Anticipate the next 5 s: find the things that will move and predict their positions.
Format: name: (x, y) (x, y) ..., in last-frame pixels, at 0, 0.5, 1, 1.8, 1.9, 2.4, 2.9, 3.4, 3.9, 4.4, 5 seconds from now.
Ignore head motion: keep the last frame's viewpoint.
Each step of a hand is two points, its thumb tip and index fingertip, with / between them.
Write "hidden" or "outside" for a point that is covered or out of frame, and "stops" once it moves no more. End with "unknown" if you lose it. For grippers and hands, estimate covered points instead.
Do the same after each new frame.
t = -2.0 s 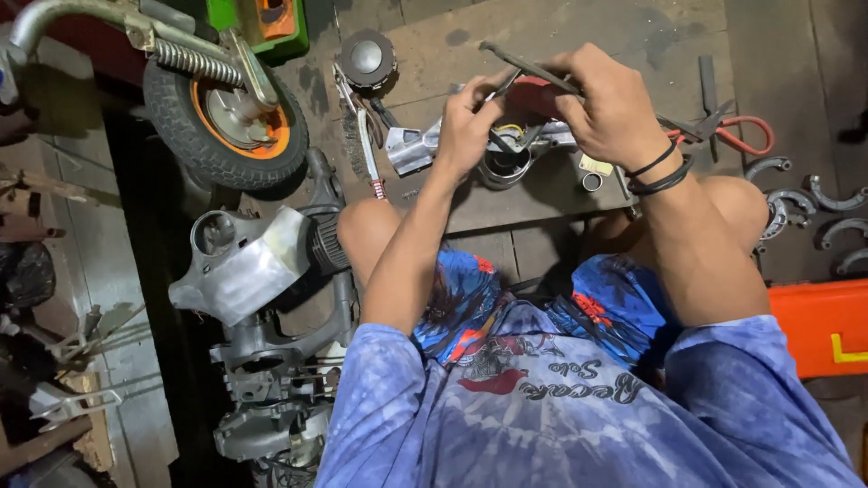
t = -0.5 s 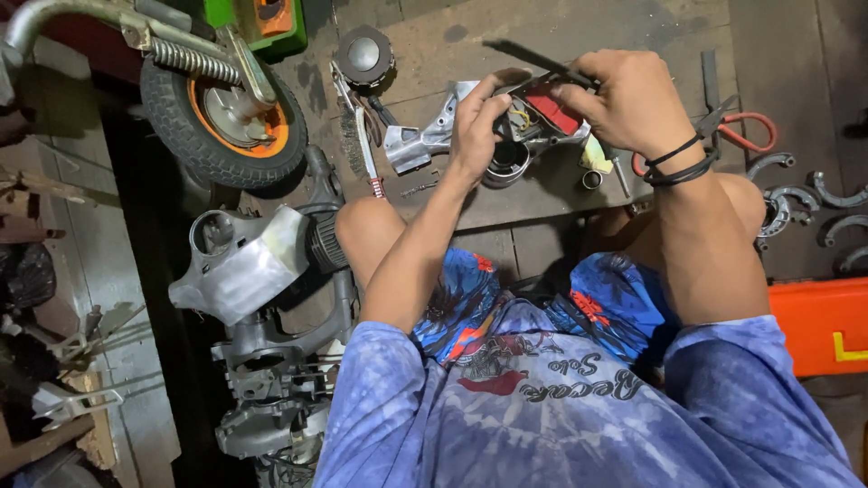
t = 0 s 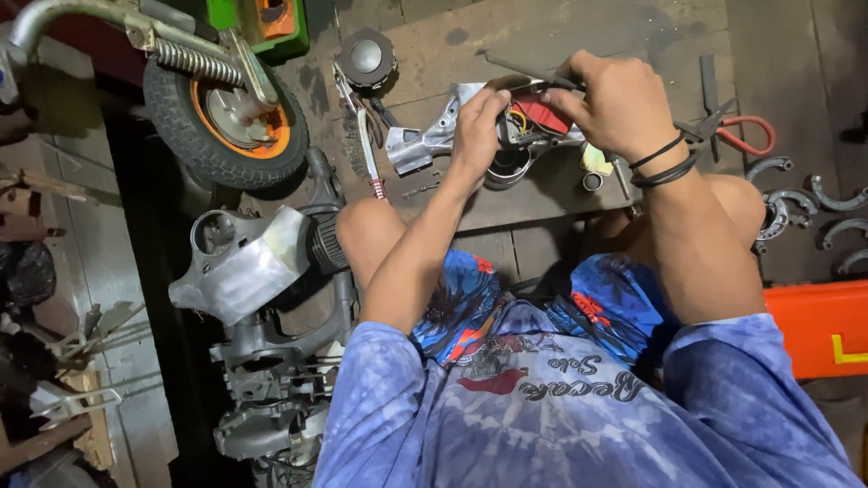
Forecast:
small grey metal housing box: (533, 117) (527, 113) (529, 116) (464, 90) (452, 84) (452, 93) (466, 93) (474, 93) (504, 116) (498, 107) (501, 98)
red ignition coil with wires: (544, 113) (535, 105) (537, 106) (471, 79) (455, 75) (456, 83) (469, 85) (477, 87) (506, 110) (500, 105) (506, 96)
long dark metal file: (537, 73) (536, 86) (538, 91) (620, 42) (618, 56) (668, 38) (677, 83) (677, 83) hidden hidden hidden
small black rubber clip: (437, 176) (437, 176) (437, 176) (437, 176) (437, 176) (437, 176) (477, 140) (521, 99) (511, 77) (505, 64) (512, 47)
left hand: (501, 98)/(515, 100) (489, 91)/(507, 86) (492, 91)/(511, 100) (428, 77)/(450, 81) (414, 73)/(435, 68) (418, 78)/(432, 67) (427, 77)/(445, 71) (438, 77)/(459, 67) (482, 91)/(488, 81) (504, 111)/(499, 87) (510, 119)/(503, 78)
right hand: (554, 95)/(575, 79) (557, 126)/(563, 81) (563, 126)/(556, 89) (631, 68)/(626, 48) (633, 86)/(630, 74) (662, 61)/(669, 32) (519, 145)/(521, 142) (540, 122)/(536, 108) (564, 91)/(550, 75) (552, 84)/(549, 72) (564, 75)/(566, 61)

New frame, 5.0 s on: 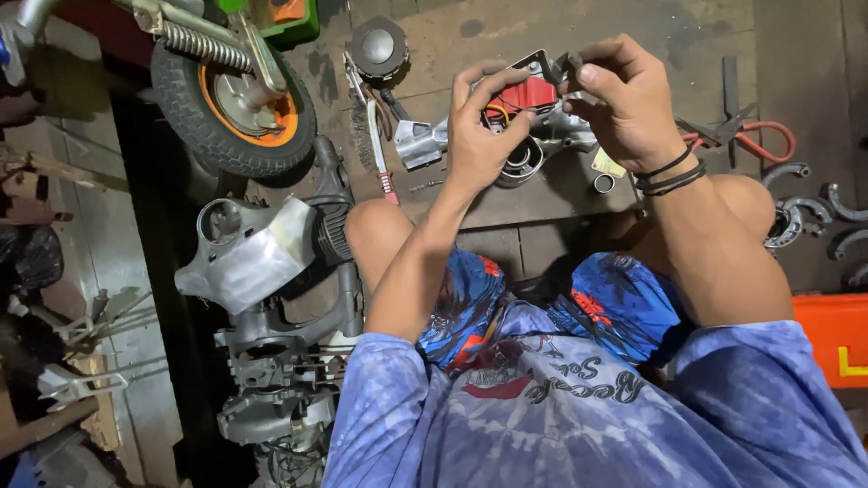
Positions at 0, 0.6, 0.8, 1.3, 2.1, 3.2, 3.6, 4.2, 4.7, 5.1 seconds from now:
small grey metal housing box: (518, 96) (515, 94) (528, 96) (539, 110) (542, 107) (557, 101) (552, 97) (524, 87) stops
red ignition coil with wires: (523, 95) (518, 92) (531, 95) (545, 113) (549, 111) (557, 106) (548, 93) (526, 81) (517, 82) (515, 81)
small black rubber clip: (567, 66) (565, 71) (574, 37) (555, 34) (568, 22) (569, 24) (578, 23) (523, 68) (513, 77) (516, 67)
left hand: (527, 119)/(521, 76) (518, 117)/(504, 57) (528, 119)/(511, 61) (537, 136)/(516, 64) (531, 131)/(544, 84) (543, 122)/(558, 81) (543, 118)/(539, 69) (525, 105)/(519, 60) (521, 102)/(515, 60) (517, 103)/(514, 58)
right hand: (585, 74)/(587, 59) (581, 77)/(578, 65) (603, 47)/(602, 29) (592, 46)/(578, 31) (596, 40)/(580, 26) (600, 32)/(584, 39) (597, 38)/(599, 22) (552, 83)/(569, 60) (540, 86)/(549, 66) (533, 88)/(543, 60)

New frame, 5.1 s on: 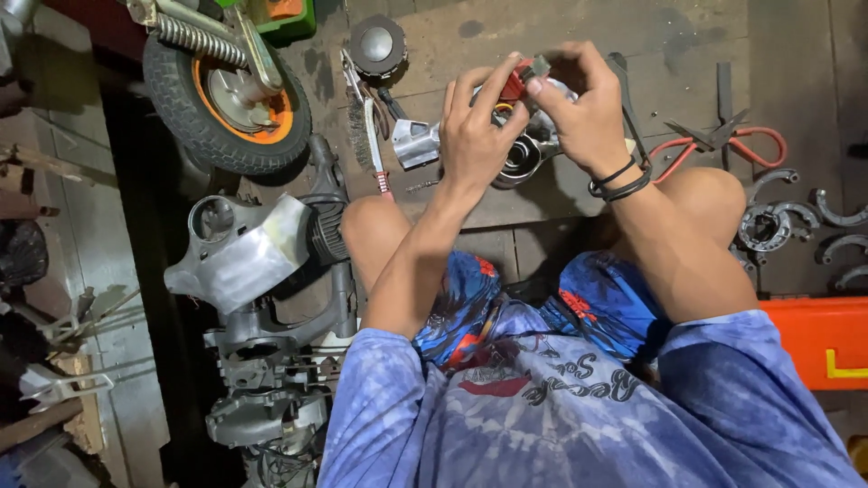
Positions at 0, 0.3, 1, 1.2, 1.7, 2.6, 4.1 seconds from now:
small grey metal housing box: (518, 89) (518, 89) (539, 97) (541, 94) (516, 109) (513, 121) (541, 122)
red ignition coil with wires: (515, 81) (517, 81) (563, 52) (570, 43) (523, 68) (516, 78) (554, 70)
small black rubber clip: (536, 68) (538, 70) (602, 42) (610, 35) (583, 44) (543, 57) (584, 56)
small black rubber clip: hidden hidden hidden hidden hidden (423, 107) (501, 63)
left hand: (516, 104)/(515, 59) (524, 105)/(507, 61) (528, 134)/(508, 86) (512, 137)/(493, 83) (426, 153)/(425, 150) (443, 114)/(430, 98) (500, 83)/(505, 62)
right hand: (533, 89)/(545, 61) (537, 83)/(548, 69) (601, 62)/(603, 30) (615, 52)/(611, 22) (565, 56)/(546, 50) (550, 66)/(540, 52) (585, 72)/(588, 46)

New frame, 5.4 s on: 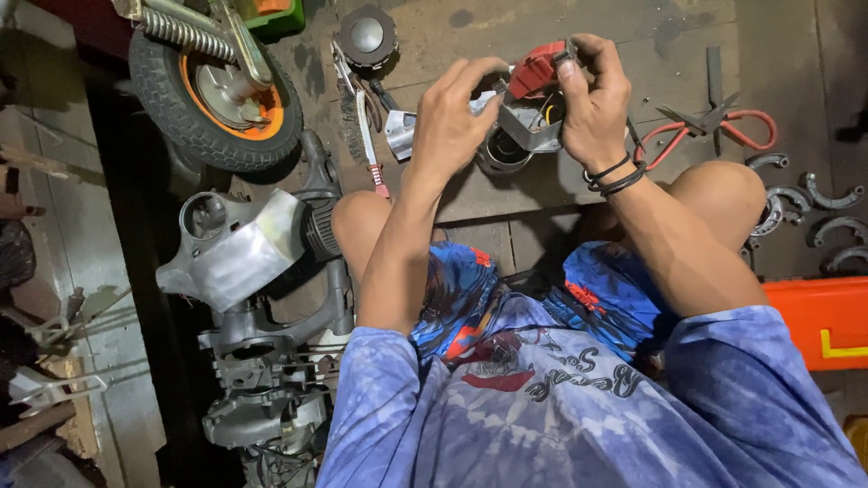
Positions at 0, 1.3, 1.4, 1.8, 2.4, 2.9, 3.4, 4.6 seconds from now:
red ignition coil with wires: (537, 69) (533, 76) (533, 77) (538, 68) (544, 63) (551, 58) (557, 51) (554, 47)
small black rubber clip: (564, 54) (560, 65) (559, 66) (566, 58) (576, 54) (582, 47) (590, 39) (587, 35)
small black rubber clip: (500, 83) hidden hidden hidden hidden (518, 77) (525, 75) (522, 66)
left hand: (494, 100)/(501, 65) (515, 110)/(520, 77) (518, 111)/(520, 83) (517, 99)/(515, 83) (506, 77)/(513, 65) (510, 95)/(510, 50) (516, 86)/(517, 66) (520, 78)/(508, 60)
right hand: (566, 64)/(570, 44) (555, 82)/(563, 54) (553, 83)/(562, 55) (563, 72)/(572, 46) (574, 69)/(581, 39) (580, 64)/(588, 35) (590, 54)/(591, 28) (588, 52)/(588, 25)

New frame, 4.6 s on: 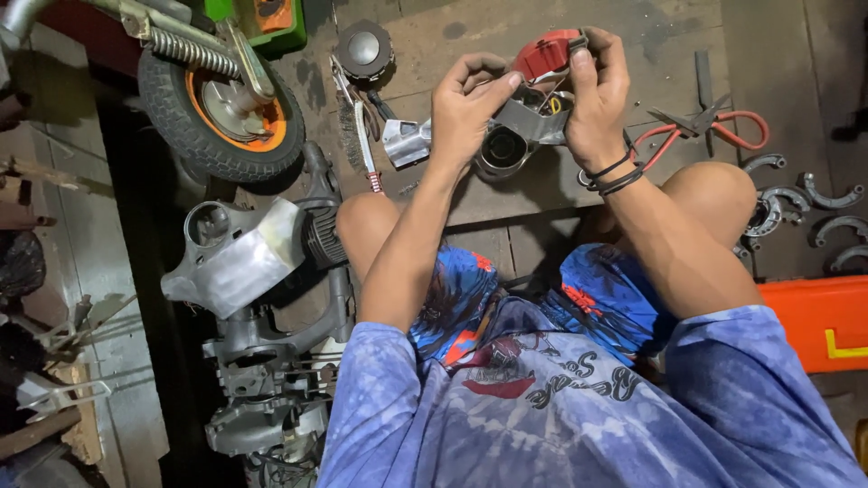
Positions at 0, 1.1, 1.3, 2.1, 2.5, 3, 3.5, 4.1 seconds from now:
small grey metal housing box: (534, 115) (521, 125) (519, 125) (519, 105) (518, 105) (525, 103) (526, 104) (521, 111)
red ignition coil with wires: (547, 54) (532, 65) (533, 65) (547, 53) (532, 71) (536, 78) (537, 78) (528, 105)
small black rubber clip: (578, 42) (563, 59) (562, 59) (579, 46) (562, 66) (563, 75) (562, 71) (551, 73)
small black rubber clip: (515, 73) (499, 80) (499, 76) (513, 69) hidden hidden hidden hidden
left hand: (514, 84)/(502, 68) (498, 93)/(491, 79) (496, 91)/(491, 83) (501, 102)/(496, 59) (486, 80)/(526, 70) (492, 80)/(531, 78) (496, 81)/(532, 81) (497, 84)/(539, 76)
right hand: (579, 58)/(579, 32) (568, 74)/(564, 54) (568, 75)/(564, 56) (581, 61)/(582, 40) (555, 82)/(568, 51) (549, 91)/(568, 59) (553, 89)/(569, 53) (552, 91)/(558, 64)

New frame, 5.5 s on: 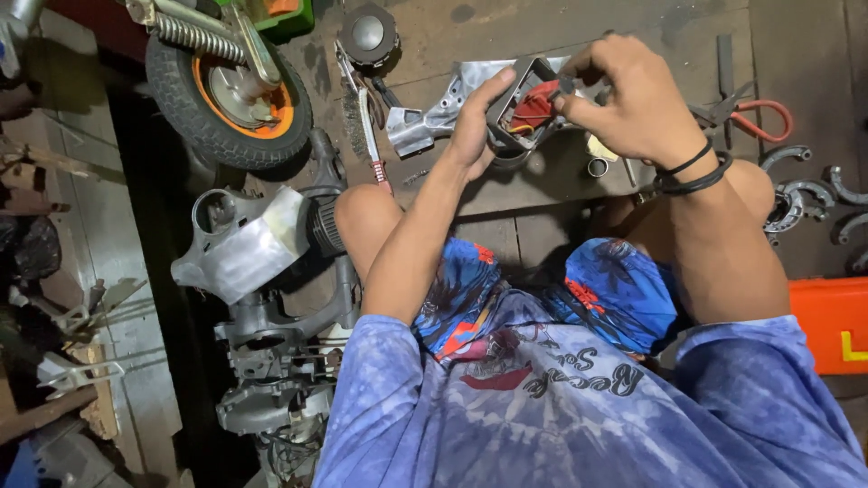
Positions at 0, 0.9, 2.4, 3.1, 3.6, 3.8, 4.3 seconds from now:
small grey metal housing box: (526, 104) (529, 67) (527, 76) stops
red ignition coil with wires: (537, 102) (534, 71) stops
small black rubber clip: (564, 85) (568, 63) (565, 64) hidden hidden hidden hidden
left hand: (504, 77)/(536, 82) (504, 105)/(505, 40) (511, 101)/(512, 52) (513, 109)/(518, 55) stops
right hand: (567, 105)/(575, 75) (559, 76)/(581, 52) (568, 75)/(567, 36) (570, 75)/(563, 50) stops

